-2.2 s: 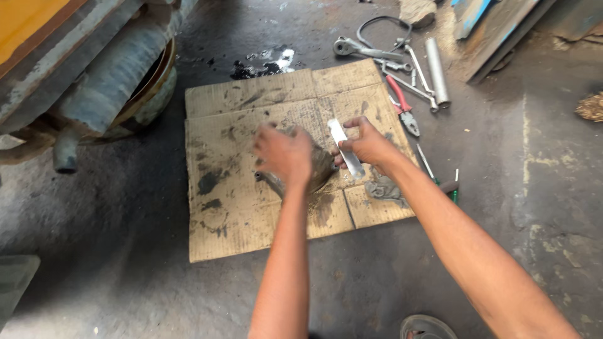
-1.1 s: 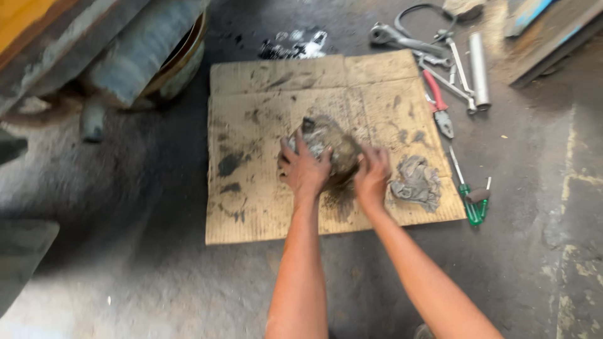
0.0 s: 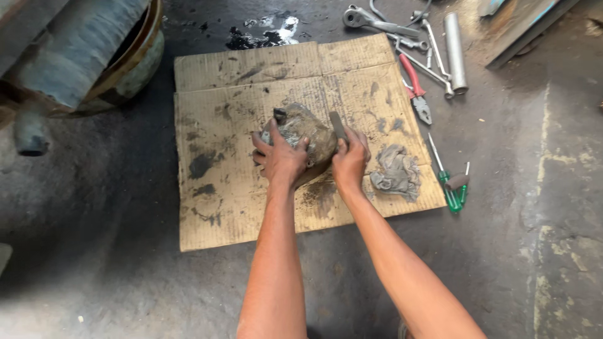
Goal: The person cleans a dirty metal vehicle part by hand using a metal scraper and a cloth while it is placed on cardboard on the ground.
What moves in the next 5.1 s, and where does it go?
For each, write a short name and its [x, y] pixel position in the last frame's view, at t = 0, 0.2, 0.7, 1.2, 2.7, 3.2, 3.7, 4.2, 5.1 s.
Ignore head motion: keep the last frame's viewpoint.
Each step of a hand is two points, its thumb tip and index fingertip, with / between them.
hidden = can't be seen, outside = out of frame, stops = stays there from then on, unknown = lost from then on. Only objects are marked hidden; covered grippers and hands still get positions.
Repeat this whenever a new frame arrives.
flat metal scraper blade: [343, 137] [342, 148] [351, 161] [349, 158] [348, 147] [348, 148] [347, 153] [346, 164] [343, 159]
left hand: [307, 141]/[270, 120] [307, 141]/[269, 120] [306, 137]/[268, 118] [305, 137]/[268, 116] [324, 140]/[265, 113] stops
right hand: [342, 140]/[344, 126] [339, 147]/[339, 133] [343, 170]/[350, 149] [335, 151]/[335, 142] [337, 141]/[340, 142] [336, 145]/[337, 146] [334, 145]/[335, 146] [333, 155]/[334, 153] [330, 154]/[331, 154]

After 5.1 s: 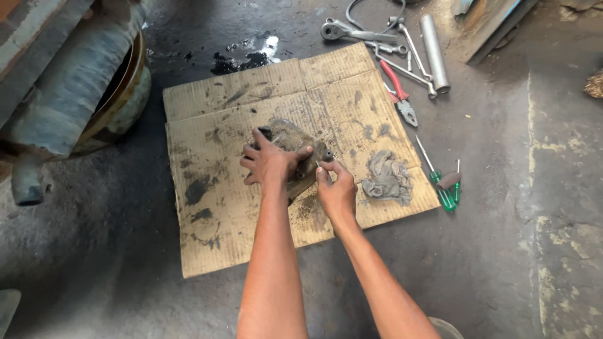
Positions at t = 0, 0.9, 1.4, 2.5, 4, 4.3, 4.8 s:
flat metal scraper blade: [332, 174] [336, 162] [335, 168] [320, 163] [327, 165] stops
left hand: [311, 153]/[251, 131] [313, 153]/[253, 131] [312, 156]/[253, 134] [292, 144]/[253, 129] [275, 130]/[261, 132] stops
right hand: [318, 170]/[319, 169] [324, 159]/[326, 158] [322, 162]/[325, 162] [309, 161]/[312, 157] [316, 155]/[319, 152] [317, 170]/[324, 164] [315, 169]/[320, 162]

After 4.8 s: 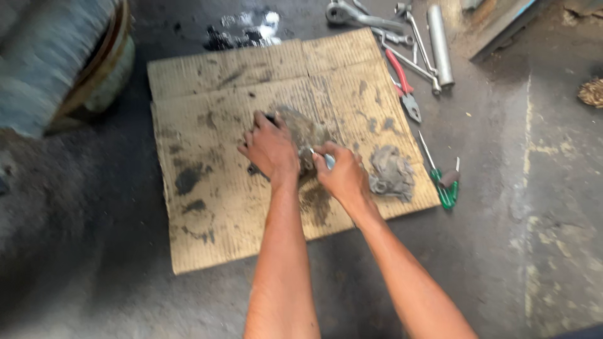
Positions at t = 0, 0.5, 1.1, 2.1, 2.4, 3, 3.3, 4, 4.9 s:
dirty domed metal engine cover: [291, 142] [293, 149] [305, 146] [293, 160] [292, 153] [297, 151] [307, 152] stops
flat metal scraper blade: [331, 163] [331, 156] [376, 184] [371, 193] [368, 195] [349, 178] [352, 175] [351, 160] [344, 155]
left hand: [277, 116]/[262, 120] [279, 122]/[267, 127] [290, 117]/[268, 111] [267, 136]/[250, 128] [270, 136]/[240, 125] [289, 121]/[251, 125] [306, 126]/[266, 121] [307, 126]/[271, 119] [305, 128]/[274, 119]
right hand: [317, 162]/[321, 154] [318, 152]/[321, 146] [366, 179]/[367, 173] [360, 171]/[362, 160] [361, 177]/[362, 165] [342, 172]/[343, 156] [348, 174]/[347, 166] [346, 155]/[346, 137] [339, 148]/[336, 127]

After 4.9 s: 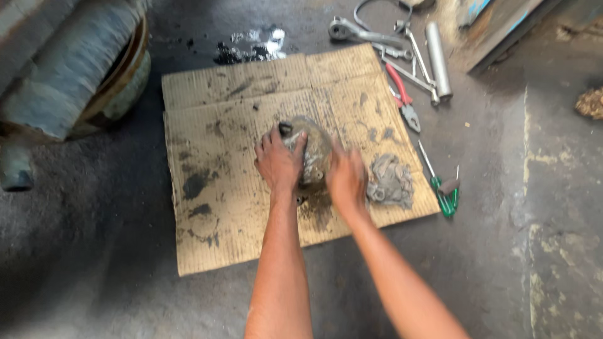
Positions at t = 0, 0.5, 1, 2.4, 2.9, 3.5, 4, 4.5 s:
flat metal scraper blade: [341, 162] [340, 161] [341, 171] [333, 185] [340, 160] [344, 166] [339, 182] [345, 172]
right hand: [336, 156]/[334, 136] [334, 158]/[331, 142] [336, 158]/[336, 139] [330, 180]/[332, 161] [336, 161]/[340, 144] [337, 168]/[336, 143] [332, 179]/[330, 155] [338, 173]/[337, 148]

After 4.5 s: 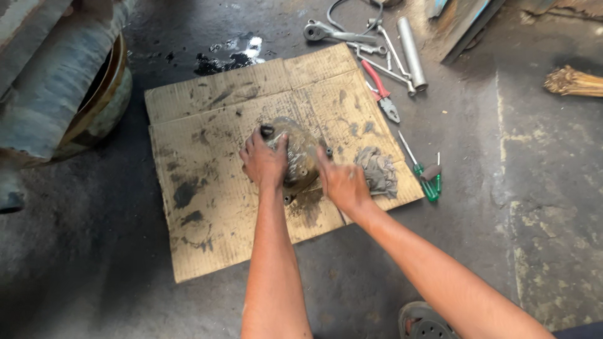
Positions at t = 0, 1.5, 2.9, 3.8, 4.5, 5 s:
flat metal scraper blade: [328, 168] [324, 153] [329, 165] [335, 161] [328, 191] [332, 183]
right hand: [322, 170]/[319, 145] [315, 157]/[303, 143] [310, 163]/[316, 155] [311, 158]/[318, 155] [317, 178]/[322, 186] [316, 180]/[313, 161]

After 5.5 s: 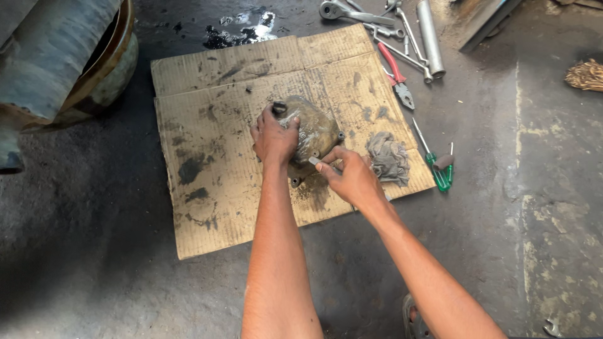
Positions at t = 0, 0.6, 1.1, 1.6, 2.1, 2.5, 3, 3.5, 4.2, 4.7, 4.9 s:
dirty domed metal engine cover: [304, 137] [305, 137] [305, 138] [305, 137] [304, 139] [305, 143] [307, 144] [291, 139] [283, 139] [292, 132] [293, 125]
flat metal scraper blade: [337, 172] [343, 155] [354, 157] [354, 145] [350, 162] [353, 177] [360, 186] [360, 151] [331, 84] [318, 44] [304, 61]
left hand: [298, 121]/[269, 105] [300, 122]/[273, 106] [299, 123]/[271, 107] [300, 122]/[272, 106] [299, 123]/[277, 102] [299, 126]/[270, 102] [338, 160]/[289, 104] [304, 138]/[281, 104] [269, 107]/[264, 103] [274, 99]/[266, 104] [258, 88]/[261, 102]
right hand: [319, 167]/[326, 165] [324, 160]/[336, 156] [328, 155]/[332, 139] [326, 153]/[330, 144] [334, 163]/[334, 157] [329, 151]/[328, 163] [355, 167]/[353, 155] [359, 141]/[357, 125] [332, 77]/[334, 68] [315, 10]/[307, 17] [322, 7]/[300, 40]

